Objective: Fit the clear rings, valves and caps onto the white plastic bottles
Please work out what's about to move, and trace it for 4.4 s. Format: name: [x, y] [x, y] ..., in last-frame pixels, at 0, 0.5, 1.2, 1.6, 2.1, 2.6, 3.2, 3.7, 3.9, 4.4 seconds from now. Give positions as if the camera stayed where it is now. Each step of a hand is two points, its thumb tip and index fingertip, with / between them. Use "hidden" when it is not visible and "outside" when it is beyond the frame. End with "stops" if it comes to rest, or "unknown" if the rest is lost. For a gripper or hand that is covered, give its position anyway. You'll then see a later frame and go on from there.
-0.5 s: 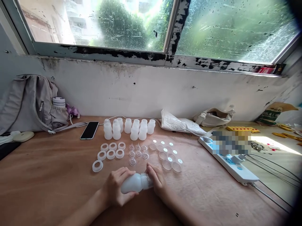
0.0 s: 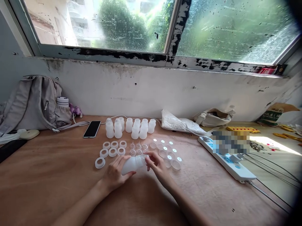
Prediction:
white plastic bottle with ring and valve: [132, 164] [131, 133] [128, 128] [128, 126] [129, 123] stops
clear screw ring: [100, 163] hidden hidden hidden [98, 165] [133, 155] [134, 158] stops
clear silicone valve: [133, 159] [133, 159] [133, 159] [133, 159] [134, 157] [140, 152] [136, 159] stops
left hand: [134, 172]/[133, 158] [114, 148]/[115, 148] [115, 153]/[117, 152] [112, 152]/[114, 150] [101, 166]/[101, 159] [132, 160]/[132, 151] [133, 164]/[132, 154] [134, 166]/[133, 156] [133, 165]/[133, 156] [133, 163]/[134, 157]
right hand: [147, 158]/[145, 156] [135, 126]/[136, 121] [126, 123]/[126, 119] [128, 120]/[127, 116] [133, 159]/[135, 156] [144, 155]/[140, 150] [140, 162]/[135, 155] [137, 159]/[135, 156] stops

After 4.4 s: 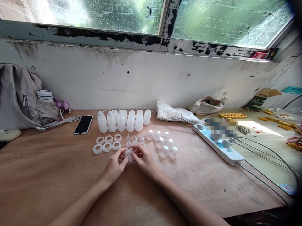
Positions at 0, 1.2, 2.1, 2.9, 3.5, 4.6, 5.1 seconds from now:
left hand: [129, 156]/[130, 150] [127, 157]/[128, 151] [128, 155]/[128, 158] [129, 156]/[129, 153] [126, 157]/[129, 154] [122, 155]/[126, 151] [127, 158]/[127, 147]
right hand: [133, 153]/[131, 148] [131, 157]/[129, 154] [130, 154]/[131, 158] [132, 153]/[133, 155] [130, 155]/[130, 155] [131, 152]/[130, 150] [132, 152]/[132, 151]

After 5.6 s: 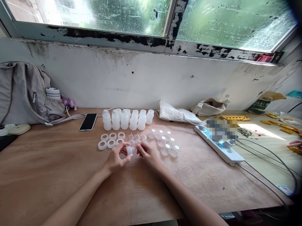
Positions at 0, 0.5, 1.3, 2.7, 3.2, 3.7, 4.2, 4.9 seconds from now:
white plastic bottle: [134, 123] [132, 123] [131, 148] [134, 145] [135, 144] [130, 142] [134, 145] [135, 144]
clear screw ring: [128, 150] [122, 147] [114, 143] [120, 141] [121, 143] [117, 142] [120, 143] [121, 144]
clear silicone valve: [132, 149] [122, 146] [113, 142] [117, 141] [118, 143] hidden hidden [118, 143]
left hand: [131, 155]/[131, 146] [126, 149]/[121, 141] [120, 141]/[118, 138] [122, 142]/[122, 137] [123, 142]/[123, 137] [119, 139]/[119, 139] [123, 143]/[122, 138] [124, 145]/[124, 138]
right hand: [138, 145]/[138, 152] [136, 122]/[135, 116] [134, 147]/[136, 135] [142, 146]/[139, 145] [146, 138]/[139, 148] [141, 147]/[139, 138] [145, 139]/[140, 149] [140, 146]/[140, 141]

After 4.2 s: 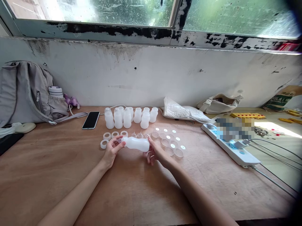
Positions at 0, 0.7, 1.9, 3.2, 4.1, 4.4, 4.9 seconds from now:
white plastic bottle: [137, 144] [137, 144] [128, 160] [127, 146] [127, 146] [128, 150] [128, 157]
clear screw ring: [122, 142] [123, 143] [120, 149] [125, 133] [139, 142] [141, 148] [141, 156]
clear silicone valve: hidden [120, 142] hidden [125, 128] [143, 141] [145, 147] [146, 156]
clear plastic cap: [155, 134] [155, 134] [155, 134] [156, 132] [146, 141] [146, 147] [146, 156]
left hand: [125, 142]/[125, 137] [126, 144]/[126, 137] [124, 141]/[123, 137] [127, 144]/[124, 136] [126, 144]/[126, 142] [128, 146]/[127, 145] [124, 148]/[125, 153]
right hand: [148, 139]/[143, 149] [143, 146]/[143, 140] [127, 171]/[133, 165] [156, 130]/[153, 128] [149, 138]/[149, 139] [149, 143]/[147, 145] [151, 148]/[146, 154]

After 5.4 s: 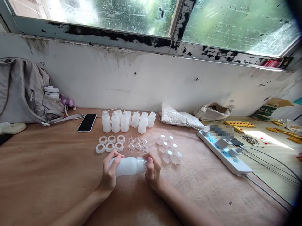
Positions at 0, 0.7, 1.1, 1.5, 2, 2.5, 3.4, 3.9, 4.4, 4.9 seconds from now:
white plastic bottle: [126, 166] [134, 130] [133, 124] stops
clear screw ring: [140, 165] [142, 124] [140, 121] [138, 118] [136, 115] stops
clear plastic cap: [144, 165] [145, 122] [136, 115] stops
clear screw ring: hidden [119, 146] [119, 146] [119, 146] [120, 146] [123, 149] [127, 156] [131, 157] stops
clear silicone valve: [145, 148] [145, 148] [145, 148] [145, 148] [145, 148] [146, 147] [131, 155] [132, 156] stops
left hand: [120, 155]/[122, 162] [118, 146]/[119, 140] [120, 153]/[121, 148] [119, 151]/[120, 147] [121, 151]/[122, 149] [124, 154]/[125, 142] [130, 161]/[130, 151] [131, 162]/[132, 150] [130, 161]/[132, 152] [130, 160]/[132, 154]
right hand: [148, 159]/[143, 165] [144, 120]/[144, 118] [133, 116]/[134, 113] [132, 115]/[135, 113] [142, 134]/[141, 132] [145, 148]/[144, 145] [136, 159]/[133, 152] [135, 155]/[133, 152] [133, 159]/[131, 153] [133, 161]/[131, 155]

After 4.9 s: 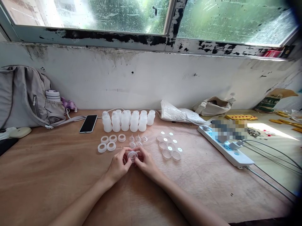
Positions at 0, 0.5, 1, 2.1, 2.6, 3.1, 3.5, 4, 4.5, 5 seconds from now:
left hand: [131, 158]/[133, 152] [132, 158]/[133, 153] [132, 156]/[133, 156] [132, 158]/[131, 160] [132, 156]/[133, 155] [131, 158]/[133, 154] [130, 157]/[132, 156] [132, 157]/[132, 156] [129, 159]/[132, 153] [135, 160]/[132, 151]
right hand: [135, 158]/[132, 153] [136, 158]/[133, 155] [134, 156]/[134, 158] [132, 156]/[133, 159] [134, 156]/[134, 156] [134, 159]/[133, 156] [133, 157]/[132, 157] [134, 158]/[134, 159] [135, 152]/[135, 152] [136, 152]/[137, 153]

